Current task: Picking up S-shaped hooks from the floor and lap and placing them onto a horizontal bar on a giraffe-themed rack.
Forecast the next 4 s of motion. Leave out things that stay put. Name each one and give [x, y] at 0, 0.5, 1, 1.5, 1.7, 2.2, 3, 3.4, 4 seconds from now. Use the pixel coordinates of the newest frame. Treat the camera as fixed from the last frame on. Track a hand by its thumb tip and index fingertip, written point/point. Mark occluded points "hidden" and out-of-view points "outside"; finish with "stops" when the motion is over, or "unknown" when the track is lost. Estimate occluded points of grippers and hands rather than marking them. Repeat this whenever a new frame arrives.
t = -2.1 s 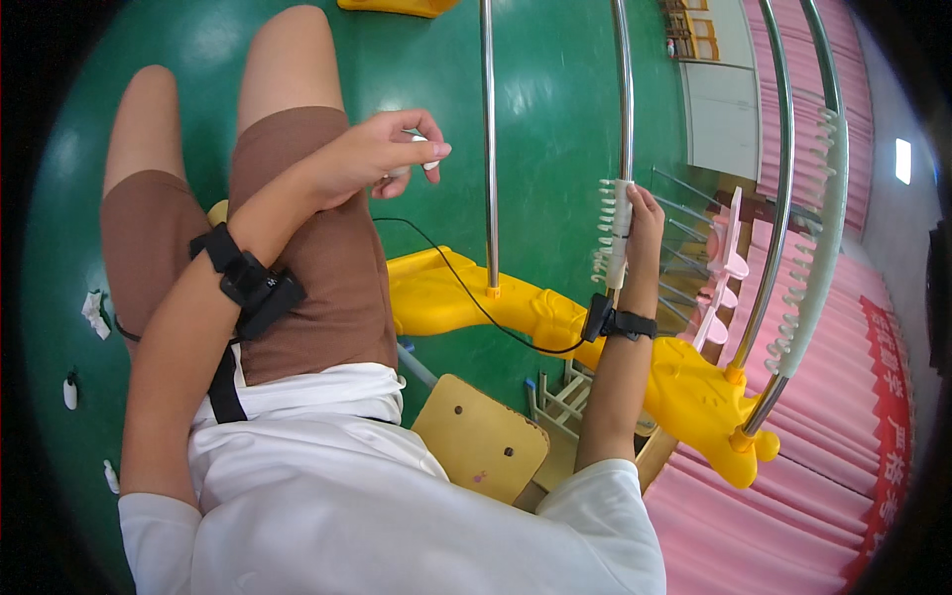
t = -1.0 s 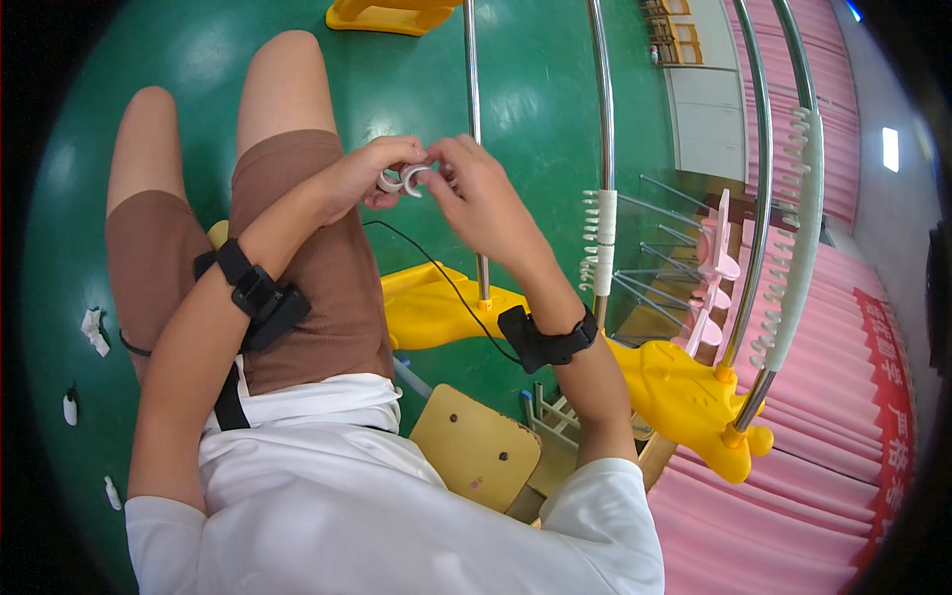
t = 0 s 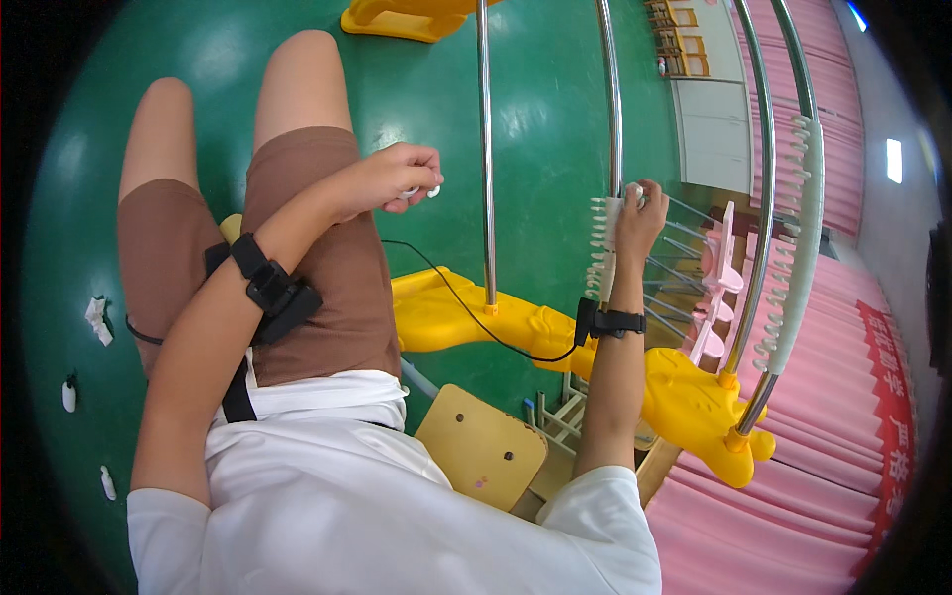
right hand: [635, 181]/[641, 181] [639, 187]/[638, 184] [637, 183]/[640, 179] [612, 201]/[633, 184] [609, 199]/[635, 183] [604, 198]/[634, 183] [607, 193]/[627, 193] [606, 193]/[623, 197] [607, 192]/[633, 188]

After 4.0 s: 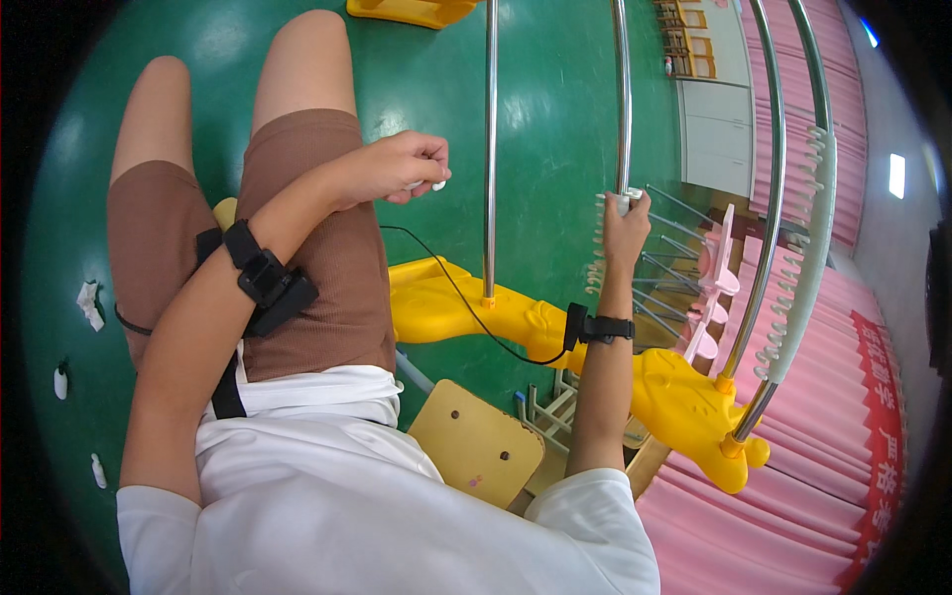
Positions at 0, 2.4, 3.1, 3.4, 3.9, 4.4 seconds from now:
right hand: [612, 189]/[638, 186] [608, 188]/[632, 185] [609, 189]/[629, 182] [613, 189]/[626, 182] [629, 182]/[609, 186] [626, 182]/[616, 189]

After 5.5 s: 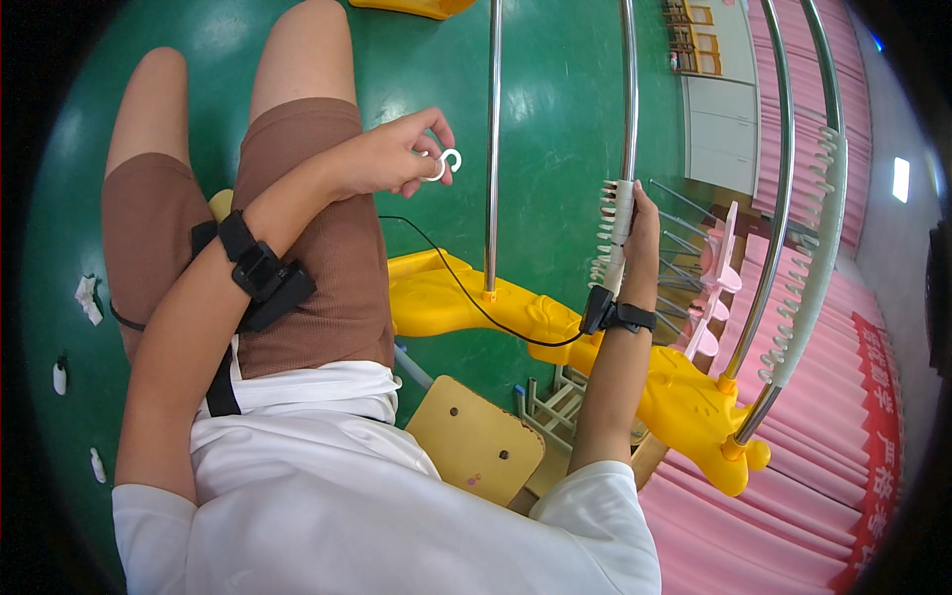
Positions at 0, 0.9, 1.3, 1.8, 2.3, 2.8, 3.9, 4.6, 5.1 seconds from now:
white S-shaped hook: [442, 164] [433, 169] [495, 168] [642, 179] [632, 177] [625, 177] stops
left hand: [440, 163]/[448, 146] [438, 159]/[436, 137] [446, 164]/[444, 145] [443, 168]/[438, 155] [443, 167]/[438, 160] stops
right hand: [637, 178]/[614, 181] [428, 185]/[431, 146] [499, 173]/[512, 152] [646, 172]/[653, 172] [631, 173]/[641, 166] [626, 177]/[637, 159] [633, 170]/[626, 164] stops

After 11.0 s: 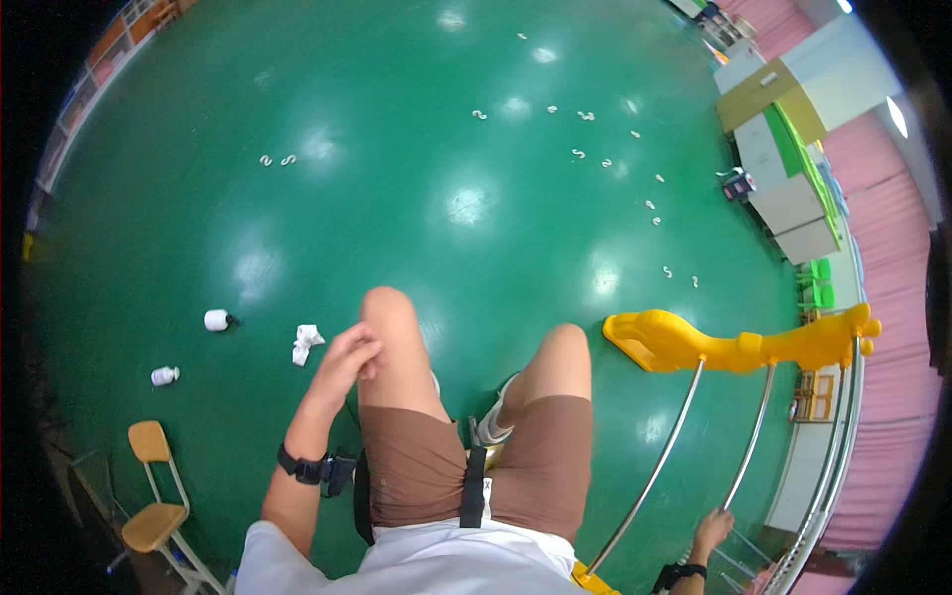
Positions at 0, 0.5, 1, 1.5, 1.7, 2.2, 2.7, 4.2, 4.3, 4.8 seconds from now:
white S-shaped hook: [522, 36] [522, 36] [522, 36] [522, 36] [522, 36] [522, 36] [522, 36] hidden hidden [562, 76]
left hand: [381, 338]/[380, 346] [342, 325]/[346, 336] [356, 250]/[353, 258] [386, 170]/[379, 182] [398, 111]/[391, 122] outside outside [523, 44]/[526, 40] [539, 50]/[543, 47] [565, 75]/[570, 75]
right hand: [714, 507]/[725, 504] [651, 357]/[658, 347] [590, 289]/[596, 287] [640, 305]/[639, 316] [662, 258]/[659, 270] [675, 121]/[672, 134] [658, 96]/[656, 105] [584, 123]/[588, 122] [583, 124]/[587, 124] [575, 118]/[578, 117]

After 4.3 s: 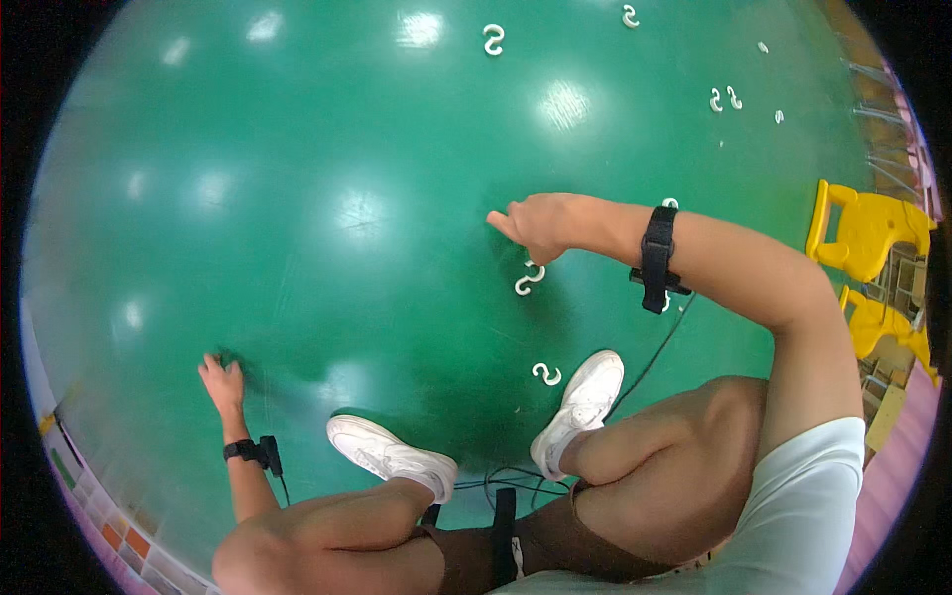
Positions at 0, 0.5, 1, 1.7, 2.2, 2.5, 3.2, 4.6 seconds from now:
white S-shaped hook: [494, 40] [494, 40] [487, 41] [500, 276] hidden hidden hidden hidden
left hand: [227, 363]/[212, 356] [302, 308]/[291, 293] [306, 313]/[298, 291] [300, 308]/[297, 299] [302, 306]/[299, 298] [300, 305]/[297, 296] [299, 303]/[294, 293] [307, 299]/[292, 297]
right hand: [537, 252]/[498, 219] [507, 271]/[494, 258] [485, 44]/[484, 27] [510, 269]/[488, 259] [548, 369]/[532, 375] [555, 367]/[547, 367] [546, 369]/[545, 362] [429, 274]/[428, 272]

